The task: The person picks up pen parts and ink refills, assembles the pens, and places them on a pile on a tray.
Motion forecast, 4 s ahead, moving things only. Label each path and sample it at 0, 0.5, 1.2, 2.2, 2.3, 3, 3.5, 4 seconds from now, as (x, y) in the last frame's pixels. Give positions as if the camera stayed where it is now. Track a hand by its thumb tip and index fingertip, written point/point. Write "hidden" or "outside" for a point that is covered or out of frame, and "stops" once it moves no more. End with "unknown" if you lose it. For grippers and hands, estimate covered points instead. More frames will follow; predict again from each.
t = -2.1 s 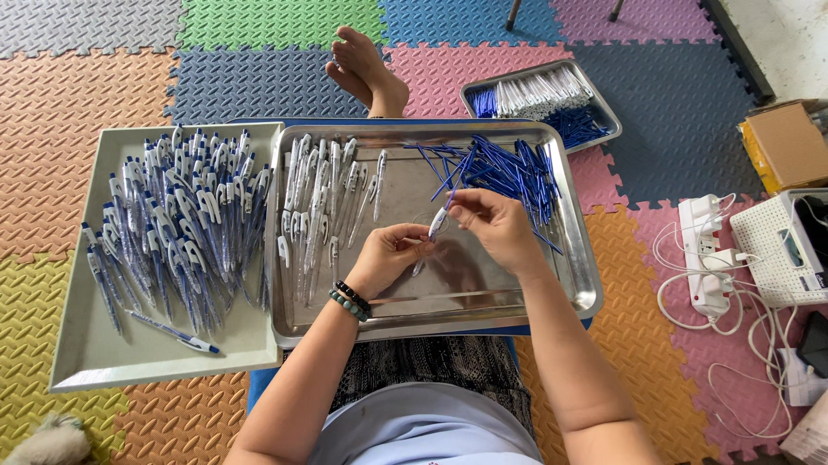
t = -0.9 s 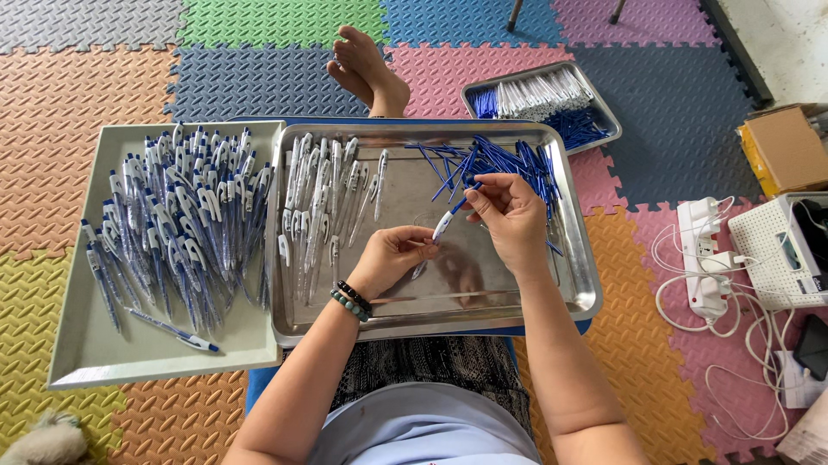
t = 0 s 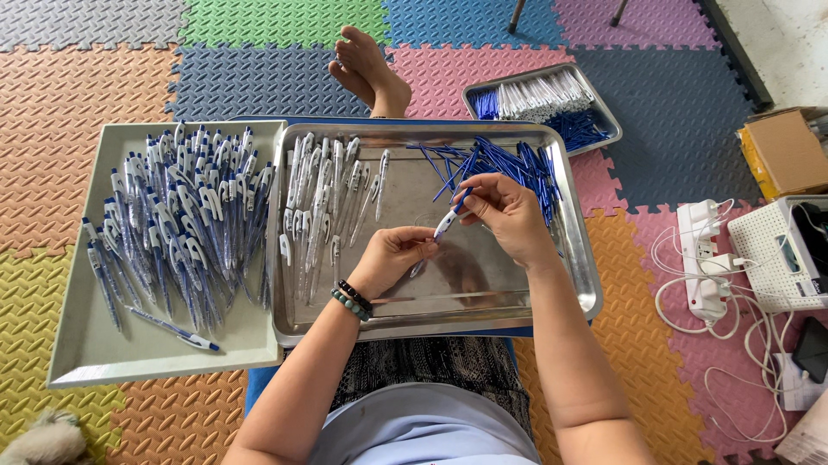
clear pen barrel with white clip: (335, 264) (335, 264) (335, 264) (335, 264) (335, 264) (338, 263) (430, 227) (435, 238)
left hand: (439, 251)/(439, 234) (439, 246)/(438, 231) (436, 247)/(436, 234) (212, 211)/(194, 196) (220, 219)/(195, 202) (348, 262)/(338, 251) (431, 224)/(434, 206) (437, 235)/(444, 220)
right hand: (462, 197)/(462, 185) (453, 203)/(456, 191) (452, 204)/(451, 203) (486, 230)/(488, 221) (487, 229)/(488, 226) (494, 220)/(489, 214) (471, 197)/(476, 190) (456, 197)/(462, 194)

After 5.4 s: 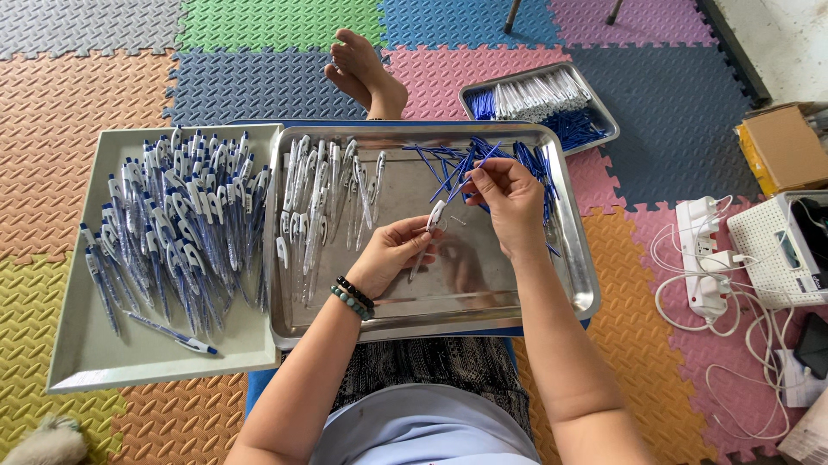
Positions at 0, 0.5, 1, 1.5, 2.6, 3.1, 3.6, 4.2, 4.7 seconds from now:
blue pen plunger: hidden hidden (476, 196) (472, 197) (461, 208) (456, 196) (452, 201) hidden hidden
right hand: (474, 169)/(478, 167) (455, 182)/(458, 178) (480, 201)/(480, 197) (469, 191)/(472, 173) (463, 200)/(466, 200) (457, 186)/(457, 172) (450, 191)/(455, 185) (445, 198)/(444, 201) (447, 198)/(452, 209)

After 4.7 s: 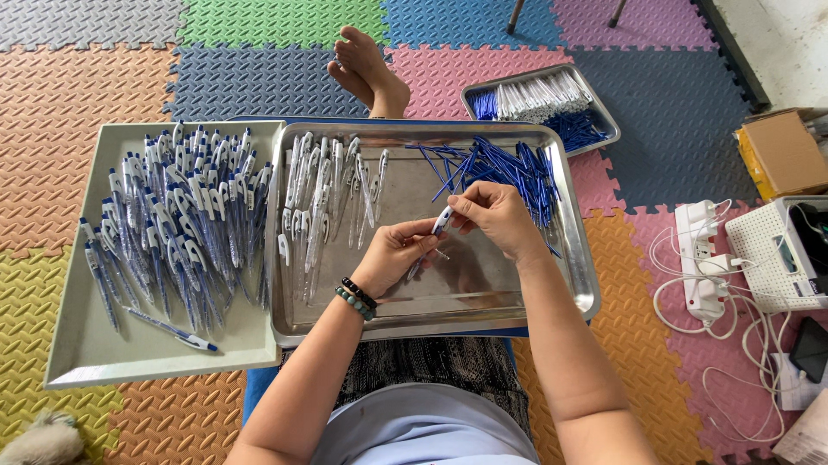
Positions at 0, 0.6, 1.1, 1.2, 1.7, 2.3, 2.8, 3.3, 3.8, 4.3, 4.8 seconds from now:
clear pen barrel with white clip: (432, 235) (433, 239) (434, 238) (433, 238) (434, 239) (271, 203) hidden hidden hidden hidden hidden
clear pen barrel with white clip: hidden hidden hidden hidden hidden hidden hidden (322, 219) (431, 233) (428, 236) (414, 222)
left hand: (440, 239)/(443, 220) (443, 244)/(445, 223) (442, 245)/(446, 224) (441, 245)/(445, 225) (441, 244)/(446, 225) (282, 191)/(273, 169) (224, 197)/(205, 184) (325, 229)/(319, 215) (434, 240)/(437, 224) (430, 240)/(433, 225) (414, 225)/(418, 209)
right hand: (450, 198)/(455, 208) (449, 199)/(464, 213) (452, 200)/(456, 207) (451, 203)/(453, 208) (455, 205)/(451, 206) (445, 243)/(446, 236) (445, 249)/(448, 246) (451, 240)/(446, 232) (457, 187)/(463, 180) (456, 198)/(456, 193) (464, 187)/(457, 182)

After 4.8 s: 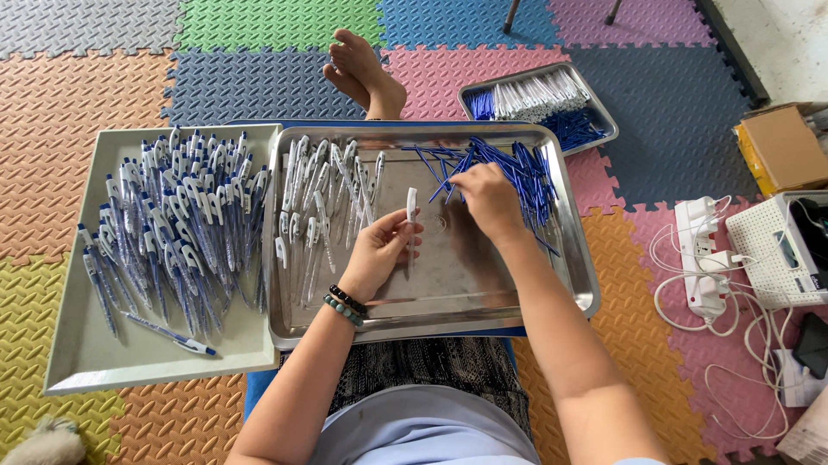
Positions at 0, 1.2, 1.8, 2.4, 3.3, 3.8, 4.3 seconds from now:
clear pen barrel with white clip: (410, 223) (419, 228) (417, 226) (418, 229) (423, 232) stops
blue ink refill: (452, 180) (431, 180) hidden hidden hidden hidden hidden
blue pen plunger: hidden hidden (480, 183) (461, 179) (448, 184) (446, 194) (447, 195)
left hand: (411, 226)/(415, 210) (421, 233)/(424, 211) (419, 233)/(421, 211) (423, 235)/(423, 215) (426, 238)/(430, 217) stops
right hand: (460, 187)/(453, 182) (431, 183)/(436, 163) (485, 183)/(479, 179) (464, 165)/(468, 154) (451, 174)/(452, 163) (443, 184)/(445, 171) (447, 178)/(452, 172)

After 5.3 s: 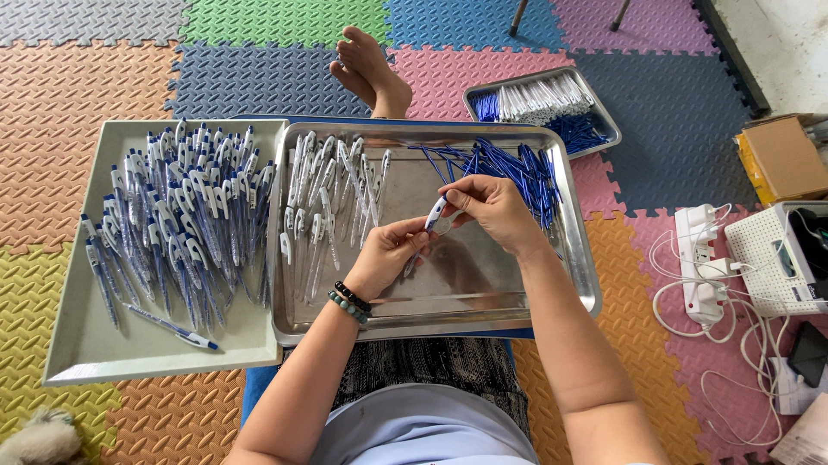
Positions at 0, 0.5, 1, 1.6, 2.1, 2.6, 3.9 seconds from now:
clear pen barrel with white clip: (427, 229) (425, 231) (359, 199) (169, 221) hidden hidden hidden
clear pen barrel with white clip: hidden hidden hidden hidden hidden (381, 207) (425, 234)
left hand: (427, 235)/(432, 216) (427, 237)/(431, 219) (361, 211)/(356, 186) (180, 220)/(175, 204) (338, 218)/(321, 217) (390, 206)/(384, 196) (427, 233)/(434, 221)
right hand: (447, 193)/(442, 191) (444, 196)/(443, 195) (465, 186)/(464, 175) (506, 222)/(503, 211) (503, 221)/(506, 216) (503, 199)/(505, 186) (523, 201)/(525, 197)

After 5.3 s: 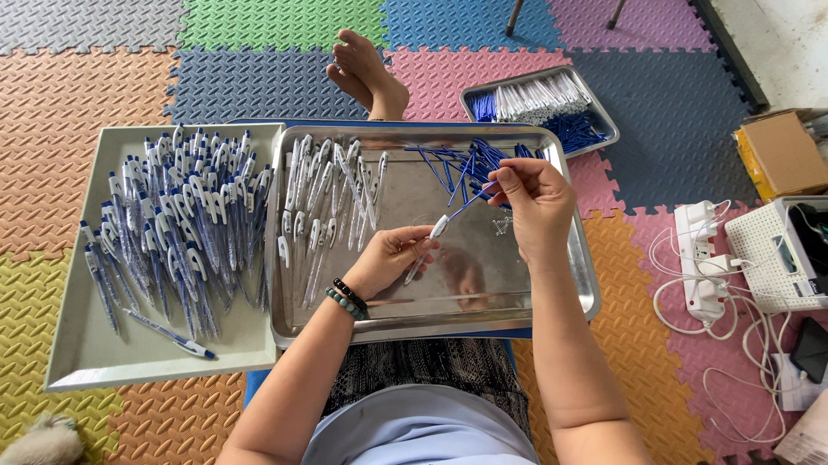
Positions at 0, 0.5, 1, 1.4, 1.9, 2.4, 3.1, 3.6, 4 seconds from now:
blue ink refill: (477, 196) (477, 196) (448, 210) hidden hidden hidden hidden hidden hidden
blue pen plunger: hidden hidden hidden hidden (516, 212) (458, 199) (449, 210) hidden hidden
right hand: (500, 167)/(502, 165) (498, 166)/(500, 162) (451, 196)/(458, 195) (521, 184)/(522, 182) (513, 216)/(518, 218) (463, 190)/(467, 176) (446, 201)/(451, 189) (444, 207)/(447, 205) (444, 212)/(449, 213)

